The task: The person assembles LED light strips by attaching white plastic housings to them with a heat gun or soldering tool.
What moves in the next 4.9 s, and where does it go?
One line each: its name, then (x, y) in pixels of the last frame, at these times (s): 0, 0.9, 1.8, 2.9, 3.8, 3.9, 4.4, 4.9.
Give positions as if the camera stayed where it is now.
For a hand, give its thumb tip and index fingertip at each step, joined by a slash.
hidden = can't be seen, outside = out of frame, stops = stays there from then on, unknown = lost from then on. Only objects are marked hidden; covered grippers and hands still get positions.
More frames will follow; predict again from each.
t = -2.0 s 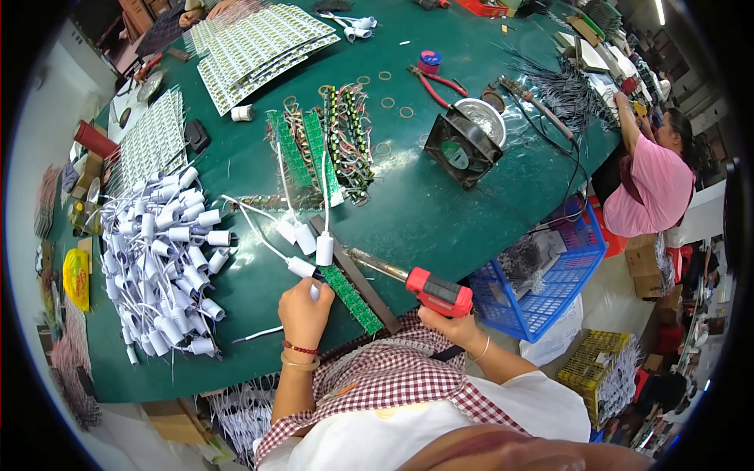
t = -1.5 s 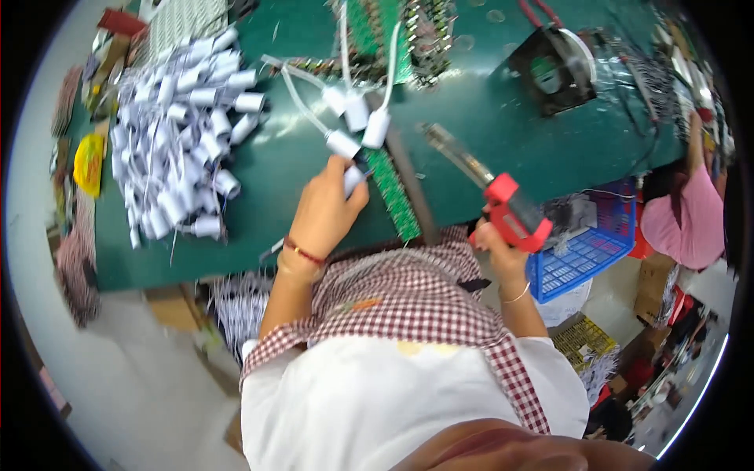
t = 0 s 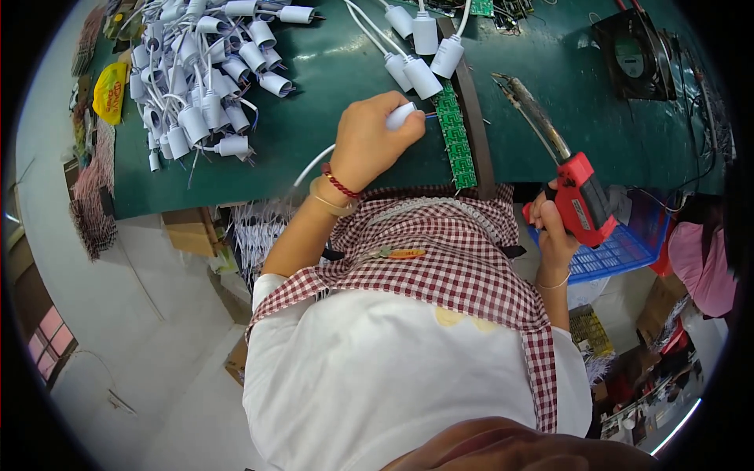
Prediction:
red soldering gun: (577, 186) (534, 203) (534, 209) (543, 206) (593, 208) (593, 208) (596, 200) (576, 211)
white housing with cable: (401, 115) (417, 120) (422, 116) (423, 115) (456, 95) stops
white housing with cable: (275, 84) (275, 84) (275, 84) (275, 84) (275, 84) (275, 84) (309, 74) (425, 136)
left hand: (417, 115)/(404, 114) (427, 120)/(409, 121) (428, 118)/(411, 116) (429, 117)/(410, 117) (428, 71)/(460, 60) (419, 56)/(450, 46) (311, 77)/(311, 59) (439, 141)/(435, 136)
right hand: (544, 202)/(551, 179) (507, 221)/(515, 214) (507, 226)/(515, 218) (515, 222)/(521, 214) (560, 215)/(568, 196) (560, 216)/(568, 197) (559, 210)/(567, 189) (542, 226)/(551, 203)

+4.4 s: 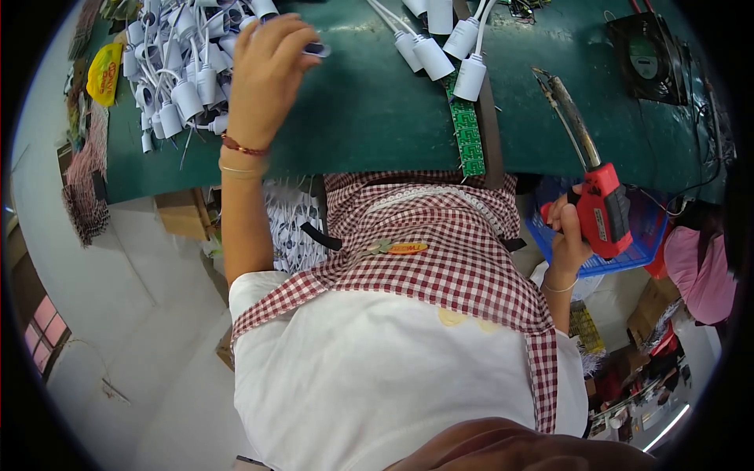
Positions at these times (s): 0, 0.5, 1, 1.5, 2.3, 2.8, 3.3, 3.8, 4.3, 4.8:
red soldering gun: (603, 197) (582, 206) (537, 167) (553, 156) (568, 189) (540, 207) (541, 209) (546, 212) (537, 214) (545, 215)
white housing with cable: (311, 49) (432, 120) (474, 186) (470, 177) (424, 111) (426, 112) stops
left hand: (312, 54)/(313, 34) (446, 126)/(442, 121) (481, 194)/(482, 177) (482, 182)/(485, 170) (435, 112)/(432, 106) (435, 113)/(430, 110) (437, 114)/(432, 110) (442, 112)/(434, 112) (440, 113)/(427, 116) (440, 113)/(428, 118)
right hand: (566, 205)/(575, 184) (548, 220)/(557, 196) (495, 186)/(519, 156) (496, 177)/(515, 157) (526, 205)/(534, 197) (513, 221)/(521, 214) (514, 221)/(526, 204) stops

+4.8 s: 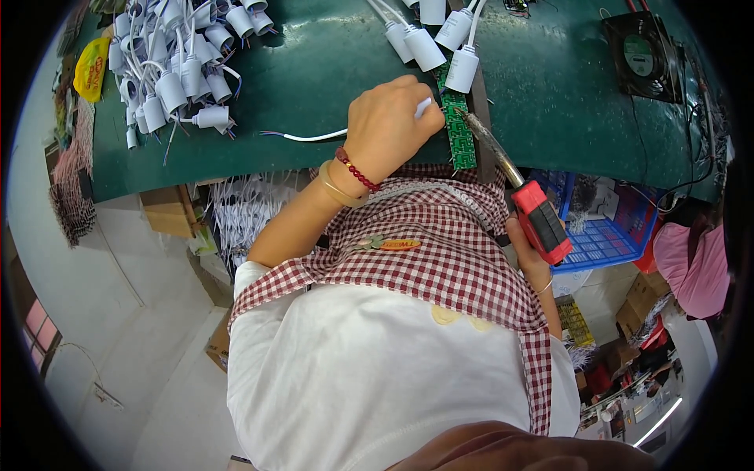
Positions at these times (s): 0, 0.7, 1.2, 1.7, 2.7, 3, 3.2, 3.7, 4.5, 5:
red soldering gun: (536, 212) (540, 211) (550, 205) (558, 203) (562, 216) (542, 218) (539, 218) (529, 218) (535, 225) (534, 223)
white housing with cable: (422, 107) (421, 106) (423, 112) (416, 86) stops
left hand: (432, 107)/(419, 112) (432, 107)/(419, 111) (412, 110)/(427, 98) (332, 12)/(346, 0) (432, 125)/(418, 124) (436, 127)/(428, 124) stops
right hand: (505, 223)/(518, 205) (505, 221)/(515, 209) (515, 214)/(525, 205) (522, 213)/(534, 193) (523, 223)/(528, 215) (509, 229)/(517, 220) (506, 229)/(515, 220) (500, 229)/(510, 222) (504, 233)/(514, 221) (504, 234)/(514, 220)

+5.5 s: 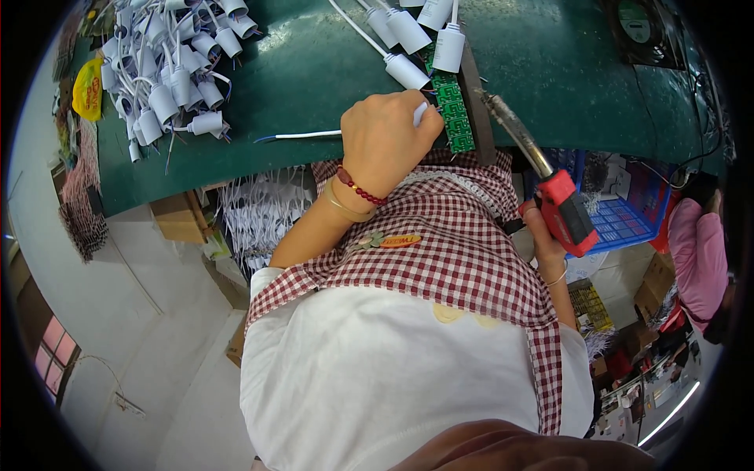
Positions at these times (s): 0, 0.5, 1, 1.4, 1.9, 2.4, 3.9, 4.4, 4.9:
red soldering gun: (562, 201) (580, 196) (587, 196) (595, 189) (596, 182) (602, 161) (554, 202) (540, 207) (540, 211)
white housing with cable: (419, 113) (419, 121) (430, 79) stops
white housing with cable: (206, 122) (206, 122) (206, 122) (206, 114) (222, 126) (455, 126) (420, 127) stops
left hand: (431, 109)/(418, 112) (410, 144)/(412, 122) (269, 85)/(289, 48) (219, 120)/(222, 113) (221, 137)/(230, 103) (464, 137)/(461, 117) (428, 120)/(414, 125) stops
right hand: (526, 208)/(534, 199) (541, 201)/(552, 180) (548, 198)/(562, 180) (556, 190)/(568, 173) (556, 185)/(568, 166) (544, 169)/(562, 141) (518, 220)/(525, 208) (512, 223)/(516, 215) (510, 225)/(518, 220)

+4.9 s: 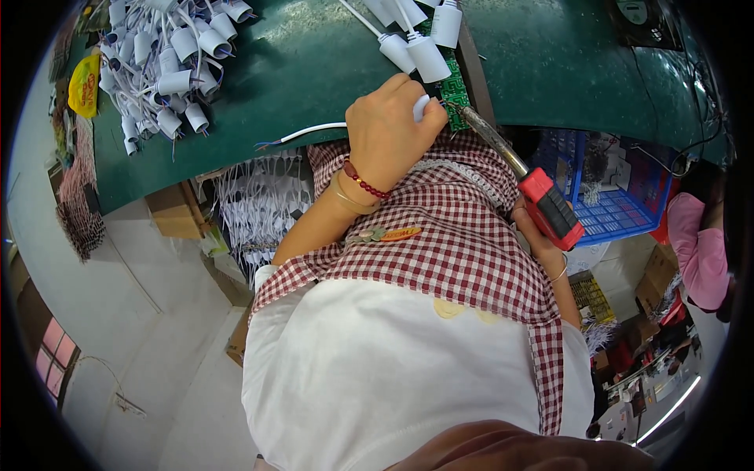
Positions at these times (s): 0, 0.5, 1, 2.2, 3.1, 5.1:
red soldering gun: (543, 198) (546, 199) (565, 196) (565, 187) (585, 178) (590, 171)
white housing with cable: (421, 107) (422, 107) (422, 108) (420, 108) (411, 86) (411, 86)
white housing with cable: (174, 82) (174, 82) (174, 82) (174, 82) (188, 82) (421, 117)
left hand: (432, 104)/(417, 108) (432, 104)/(417, 108) (432, 103)/(416, 110) (431, 106)/(414, 109) (176, 90)/(184, 52) (438, 121)/(435, 110)
right hand: (513, 212)/(521, 207) (513, 214)/(519, 208) (529, 209)/(530, 205) (529, 203)/(531, 193) (549, 192)/(558, 167) (532, 177)/(550, 157)

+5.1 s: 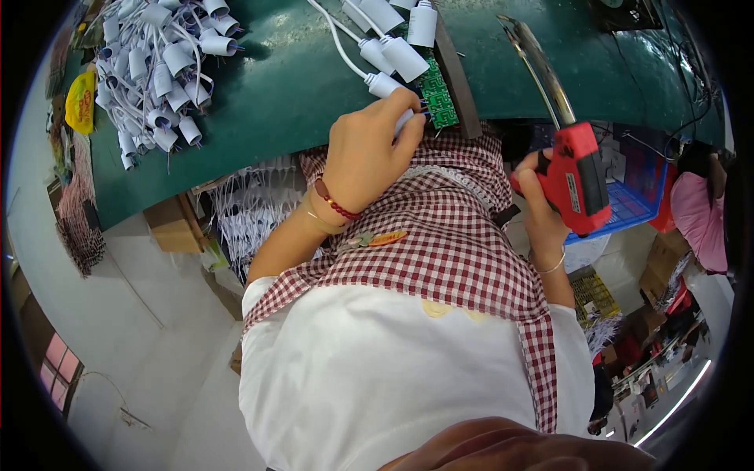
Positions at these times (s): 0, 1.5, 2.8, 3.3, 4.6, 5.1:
red soldering gun: (578, 162) (568, 185) (540, 201) (538, 203) (541, 208) (535, 208)
white housing with cable: (403, 120) (399, 137) (419, 125) hidden hidden hidden
right hand: (520, 173)/(536, 152) (520, 198)/(533, 180) (509, 221)/(513, 211) (508, 221)/(512, 211) (510, 224)/(515, 215) (504, 226)/(509, 217)

